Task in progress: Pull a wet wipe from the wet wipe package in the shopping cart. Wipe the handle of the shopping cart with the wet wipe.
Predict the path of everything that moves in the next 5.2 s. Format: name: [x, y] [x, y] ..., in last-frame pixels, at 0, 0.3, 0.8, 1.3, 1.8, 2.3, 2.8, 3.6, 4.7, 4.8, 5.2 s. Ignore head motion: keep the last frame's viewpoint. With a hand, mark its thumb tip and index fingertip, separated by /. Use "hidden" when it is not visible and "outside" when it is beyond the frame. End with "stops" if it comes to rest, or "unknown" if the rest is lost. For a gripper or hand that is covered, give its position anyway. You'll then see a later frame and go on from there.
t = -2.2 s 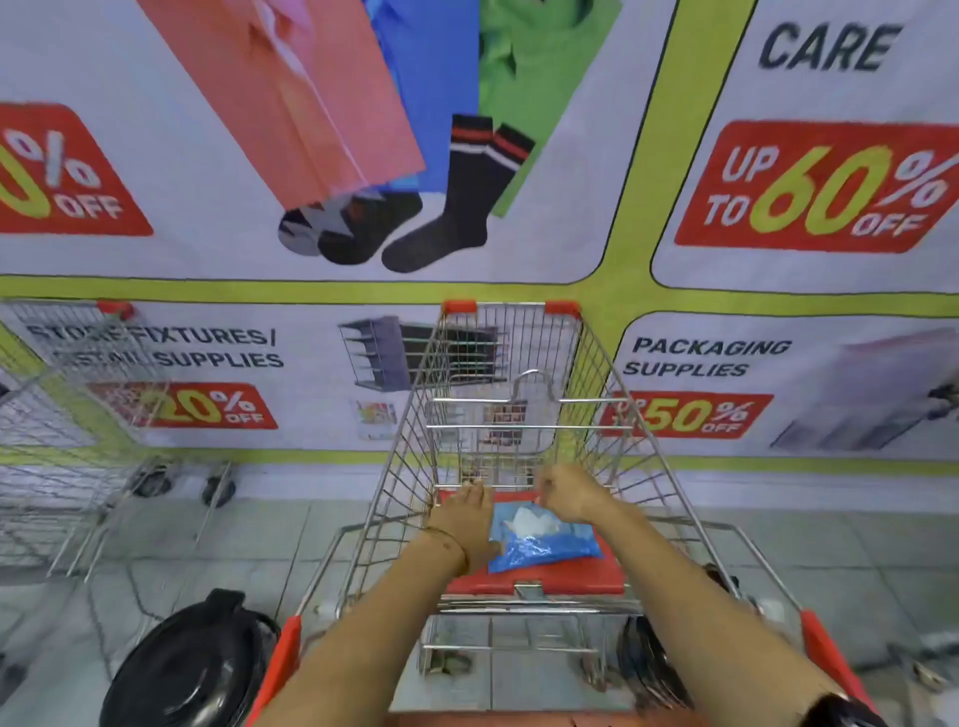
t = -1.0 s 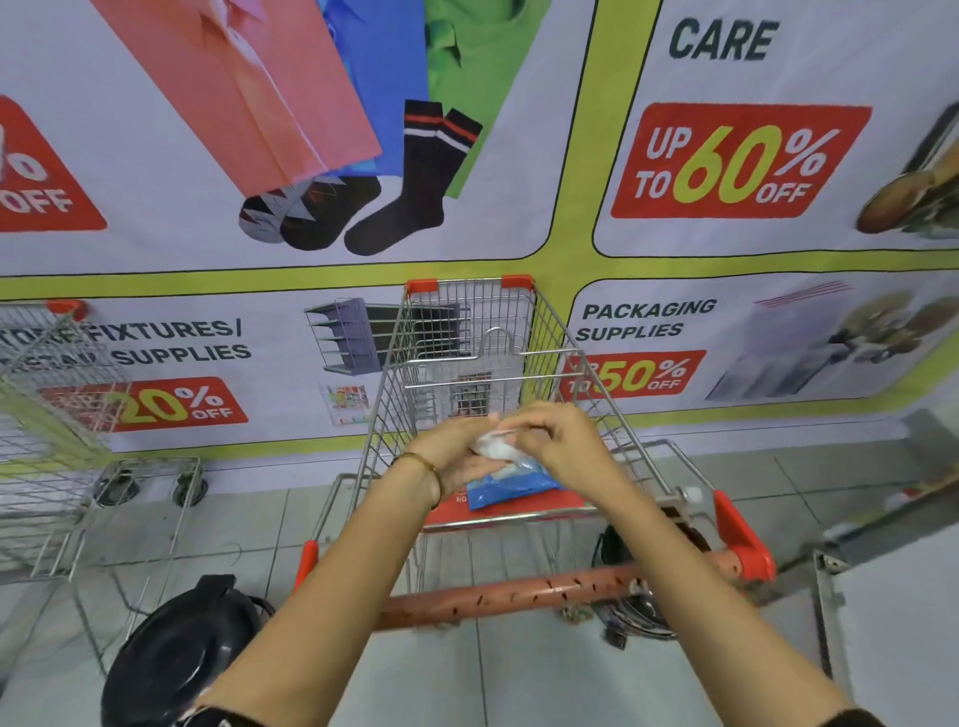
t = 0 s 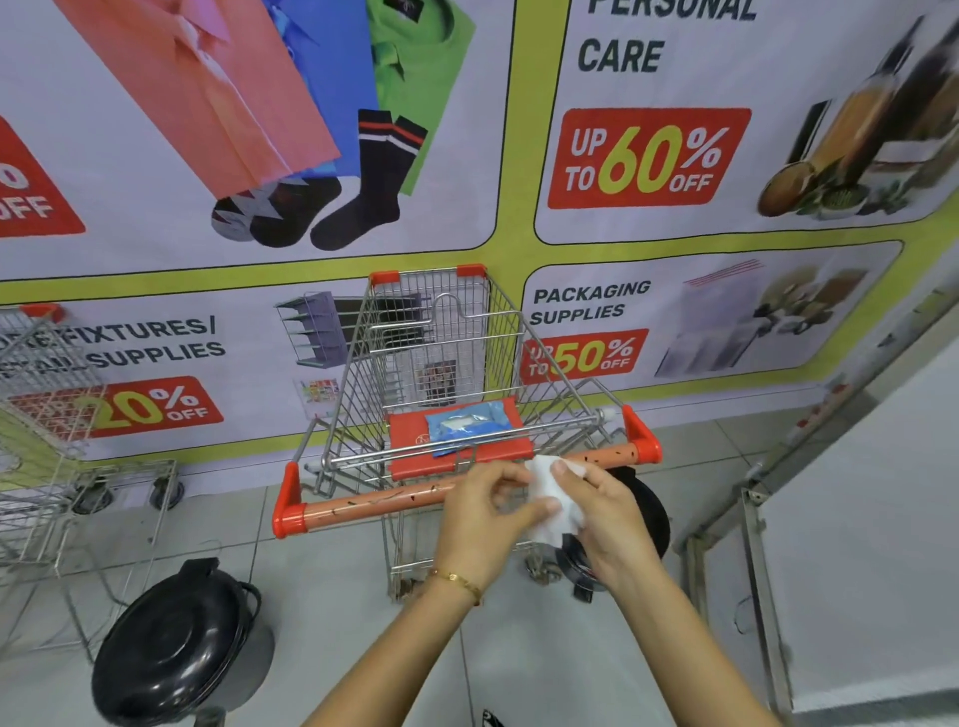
white wet wipe: [550, 499] [548, 498] [567, 463] [591, 401] [523, 460] [523, 476] [509, 508] [514, 514] [510, 511] [448, 483] [524, 497]
left hand: [552, 503]/[536, 483] [519, 490]/[536, 486] [481, 459]/[495, 454] [512, 415]/[523, 394] [491, 422]/[505, 400] [499, 463]/[508, 444] [467, 492]/[456, 457] [462, 494]/[455, 470] [439, 504]/[421, 479] [434, 503]/[419, 477] [364, 556]/[292, 485]
right hand: [552, 466]/[546, 464] [557, 494]/[552, 461] [633, 448]/[629, 435] [680, 414]/[655, 399] [534, 555]/[523, 548] [531, 537]/[509, 519] [527, 512]/[516, 453] [537, 562]/[524, 469] [522, 555]/[513, 465] [471, 559]/[459, 471] [544, 545]/[543, 457]

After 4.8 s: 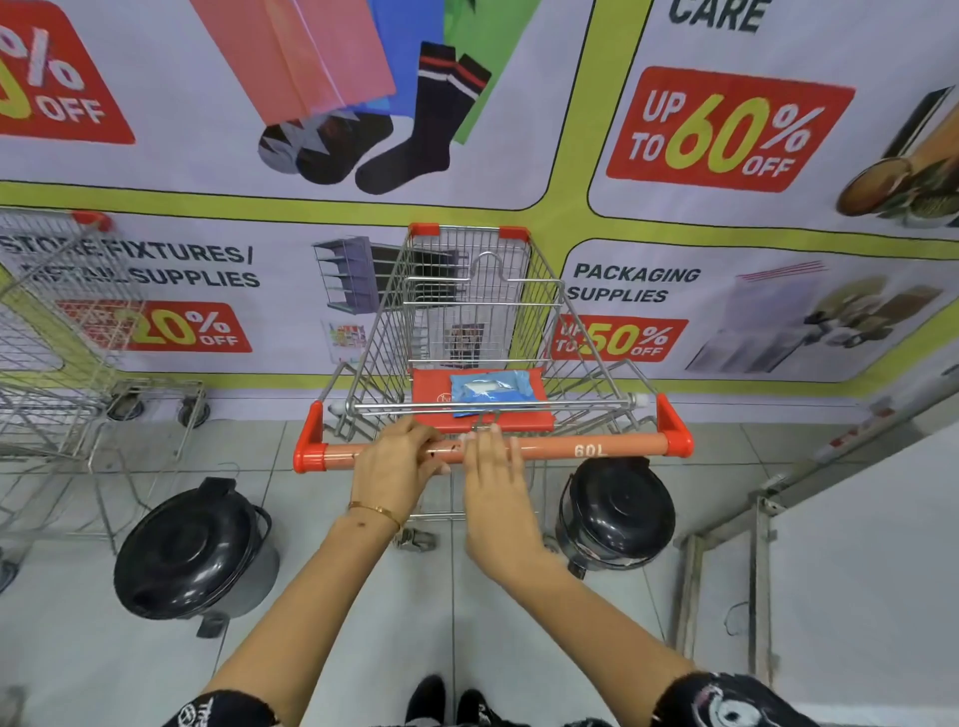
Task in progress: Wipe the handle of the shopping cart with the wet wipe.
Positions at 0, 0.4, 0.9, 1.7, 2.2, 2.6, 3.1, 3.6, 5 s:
white wet wipe: [466, 445] [540, 471] [495, 478] [591, 478] [517, 473] [515, 479] [499, 471] [463, 474] [499, 437]
left hand: [450, 463]/[438, 435] [375, 502]/[313, 424] [356, 510]/[310, 427] [350, 519]/[313, 436] [352, 515]/[313, 433] [351, 519]/[311, 437] [344, 528]/[313, 444] [329, 528]/[310, 447] [326, 529]/[314, 446]
right hand: [478, 522]/[478, 435] [552, 520]/[565, 435] [527, 512]/[524, 440] [604, 481]/[612, 450] [531, 462]/[519, 416] [513, 453]/[519, 468] [494, 433]/[516, 454] [470, 446]/[471, 445] [516, 516]/[517, 436]

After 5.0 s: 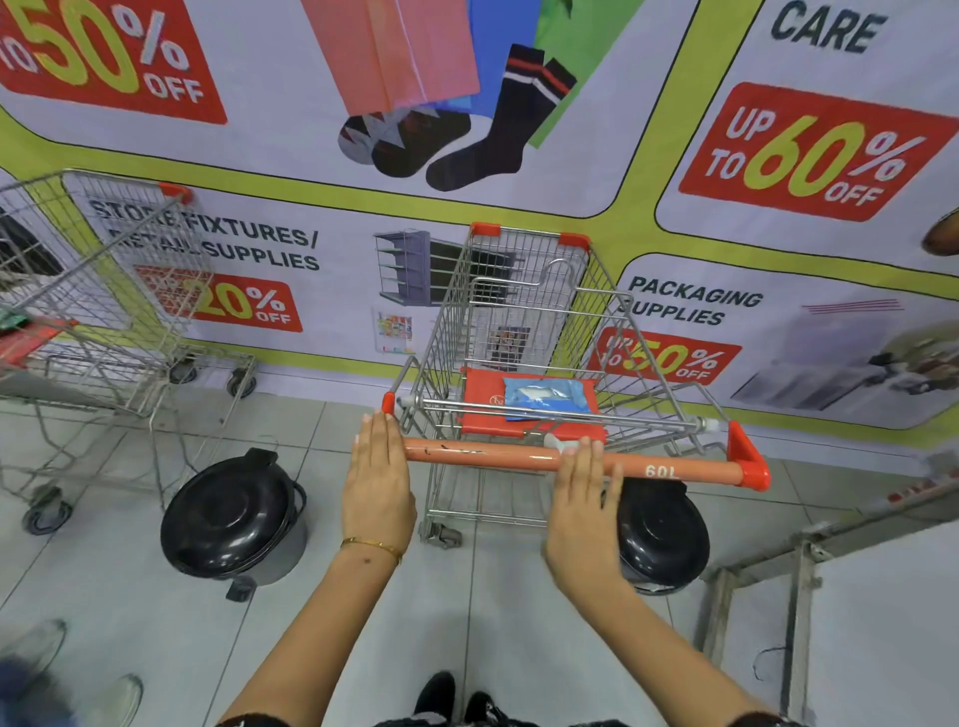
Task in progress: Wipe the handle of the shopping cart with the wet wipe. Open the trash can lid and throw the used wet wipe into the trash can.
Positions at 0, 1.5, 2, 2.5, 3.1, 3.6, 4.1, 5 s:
white wet wipe: [560, 445] hidden hidden [631, 477] [622, 478] [613, 479] [730, 487] [847, 612]
left hand: [383, 514]/[380, 432] [367, 491]/[380, 412] [363, 496]/[373, 415] [360, 517]/[363, 429] [354, 521]/[374, 426] [377, 512]/[370, 426] [545, 472]/[509, 419] [765, 473]/[745, 477]
right hand: [569, 526]/[580, 446] [435, 503]/[435, 427] [424, 491]/[424, 431] [686, 492]/[684, 463] [420, 487]/[424, 442] [648, 499]/[647, 448] [776, 519]/[733, 459] [877, 619]/[847, 596]

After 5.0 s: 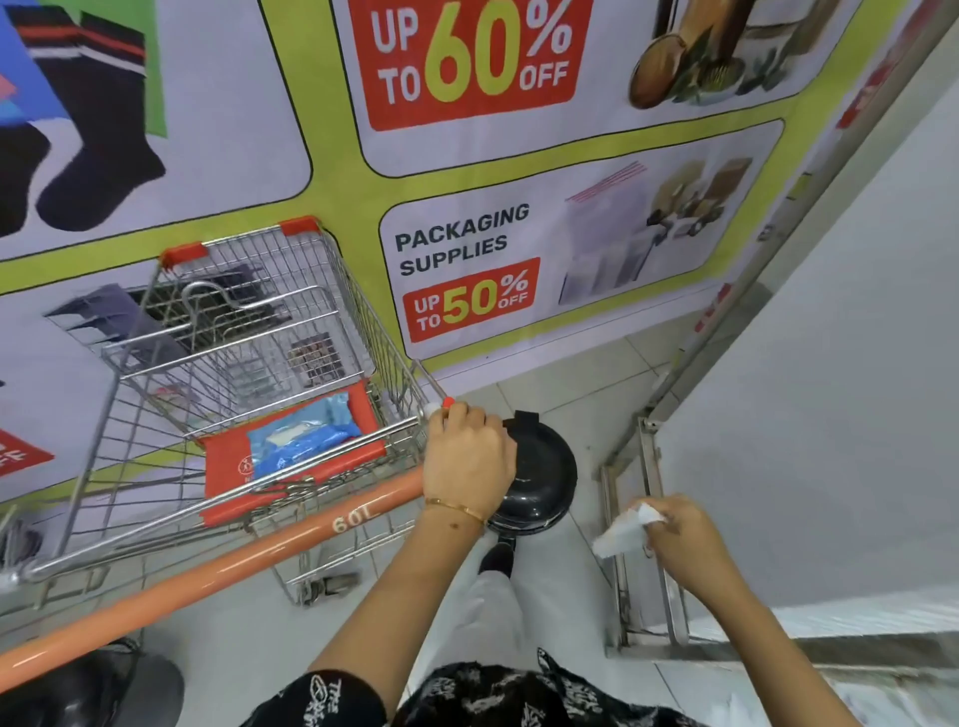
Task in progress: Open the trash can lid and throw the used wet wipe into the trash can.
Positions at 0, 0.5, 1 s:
white wet wipe: [626, 531] [574, 489] hidden
right hand: [651, 523]/[622, 515] [592, 479]/[588, 475] [597, 460]/[582, 458]

